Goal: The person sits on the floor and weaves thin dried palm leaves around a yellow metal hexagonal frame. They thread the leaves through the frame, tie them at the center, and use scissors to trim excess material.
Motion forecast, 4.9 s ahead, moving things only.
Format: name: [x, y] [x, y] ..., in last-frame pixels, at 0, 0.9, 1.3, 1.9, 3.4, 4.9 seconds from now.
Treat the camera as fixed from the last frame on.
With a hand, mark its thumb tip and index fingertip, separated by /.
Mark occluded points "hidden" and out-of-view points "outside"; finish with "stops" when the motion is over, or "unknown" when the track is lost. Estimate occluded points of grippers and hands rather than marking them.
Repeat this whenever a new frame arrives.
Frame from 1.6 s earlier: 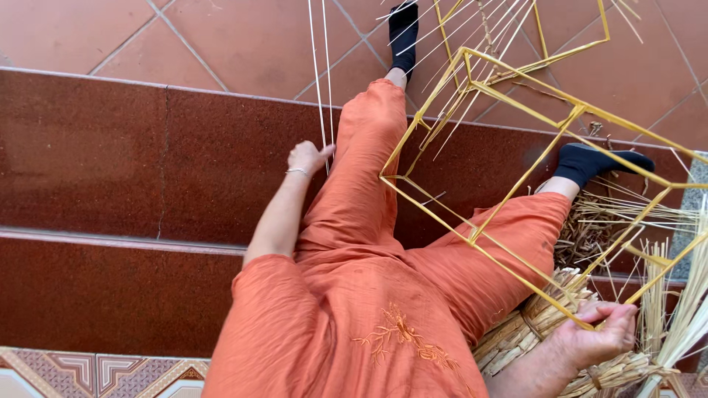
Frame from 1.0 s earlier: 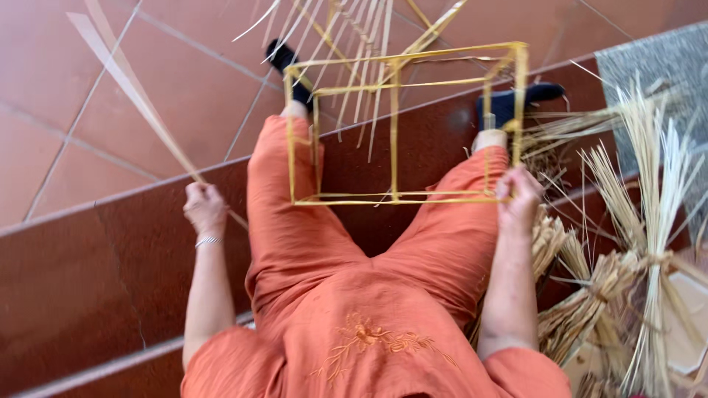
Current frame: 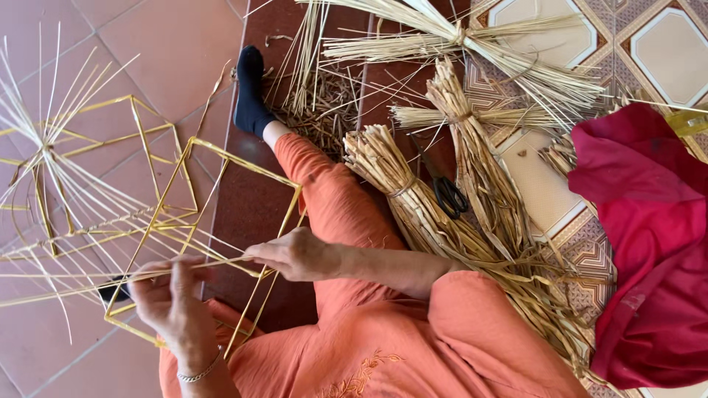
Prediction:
pair of thin dried strands: [111, 281] [181, 274] [174, 261] [146, 226] [188, 304] [206, 299]
large tied bundle of dried strands: [470, 44] [484, 50] [480, 8] [323, 82] [201, 286] [226, 268]
left hand: [173, 261]/[160, 264] [155, 259]/[168, 255] [159, 254]/[171, 250] [212, 230]/[211, 207] [192, 276]/[201, 268] [208, 277]/[213, 273]
right hand: [254, 263]/[245, 254] [489, 64]/[495, 26] [497, 12]/[495, 11] [347, 80]/[342, 68] [214, 275]/[197, 280] [220, 251]/[219, 249]

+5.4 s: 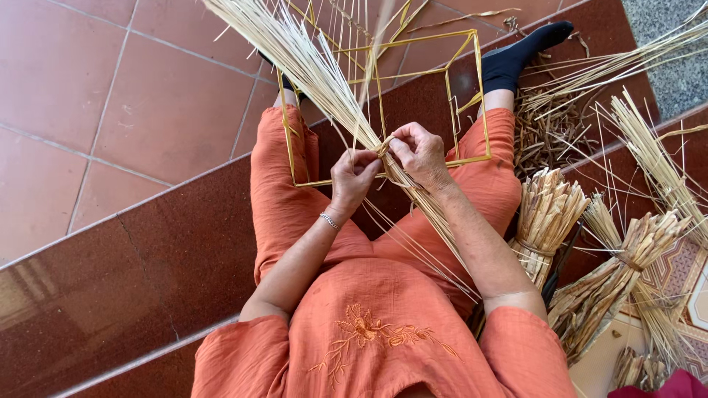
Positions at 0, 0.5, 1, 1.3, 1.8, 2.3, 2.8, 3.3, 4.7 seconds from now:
pair of thin dried strands: [354, 155] [341, 152] [324, 157] [323, 155] [294, 145] [322, 152] [296, 157] [261, 87] [219, 161]
large tied bundle of dried strands: [382, 151] [378, 151] [372, 155] [375, 153] [409, 128] [392, 121] [469, 86] [407, 73] [204, 138]
left hand: [379, 162]/[374, 155] [364, 163]/[363, 159] [351, 167]/[346, 162] [352, 165]/[348, 161] [341, 161]/[336, 148] [347, 129]/[348, 128] [327, 166]/[327, 161] [310, 98]/[311, 79] [185, 123]/[198, 124]
right hand: [395, 140]/[394, 137] [415, 117]/[410, 120] [438, 126]/[436, 132] [389, 200]/[403, 160] [427, 180]/[431, 159] [424, 173]/[431, 151] [476, 131]/[483, 115] [431, 132]/[448, 122] [637, 58]/[650, 23]

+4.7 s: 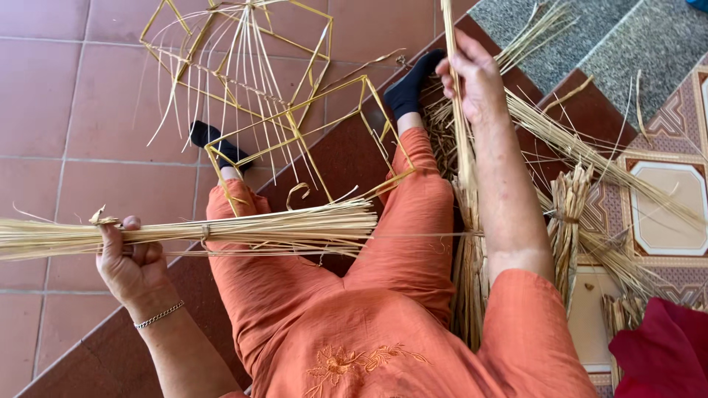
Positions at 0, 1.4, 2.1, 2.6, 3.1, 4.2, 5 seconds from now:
pair of thin dried strands: [144, 252] [128, 267] [177, 211] [175, 197] [175, 194] [220, 196] [213, 213]
large tied bundle of dried strands: [122, 235] [107, 247] [184, 192] [215, 161] [245, 127] [217, 146] [262, 72]
slim bundle of pale strands: [457, 99] [359, 165] [311, 205] stops
left hand: [97, 229]/[112, 225] [85, 244]/[96, 241] [181, 185]/[188, 180] [204, 183]/[201, 164] [174, 193]/[183, 178] [216, 166]/[220, 170] [230, 201]/[229, 208]
right hand: [453, 57]/[450, 31] [378, 175]/[378, 168] [315, 219]/[296, 177] [307, 205]/[304, 194] [310, 187]/[310, 167] [275, 198]/[279, 183] [327, 138]/[326, 118]

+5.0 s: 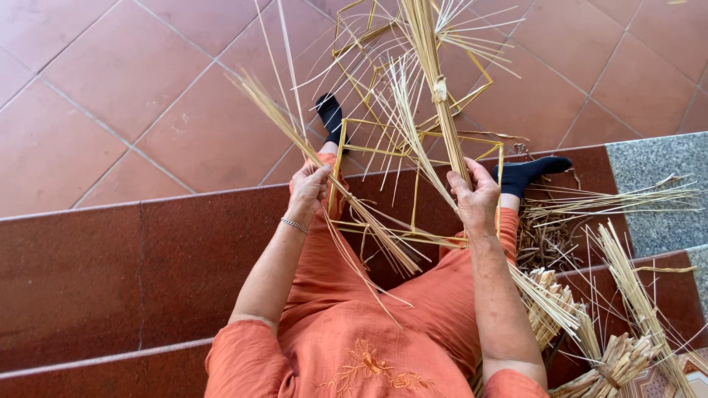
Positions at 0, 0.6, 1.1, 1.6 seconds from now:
pair of thin dried strands: [310, 166] [321, 168] [308, 168] [304, 131]
large tied bundle of dried strands: [440, 94] [430, 103] [409, 115] [416, 137]
short tied bundle of dried strands: [337, 188] [359, 190] stops
left hand: [328, 166]/[323, 171] [321, 164]/[325, 162] [312, 168]/[313, 166] [284, 105]/[284, 98]
right hand: [450, 173]/[458, 158] [445, 184]/[460, 174] [429, 186]/[444, 180] [414, 192]/[406, 199]

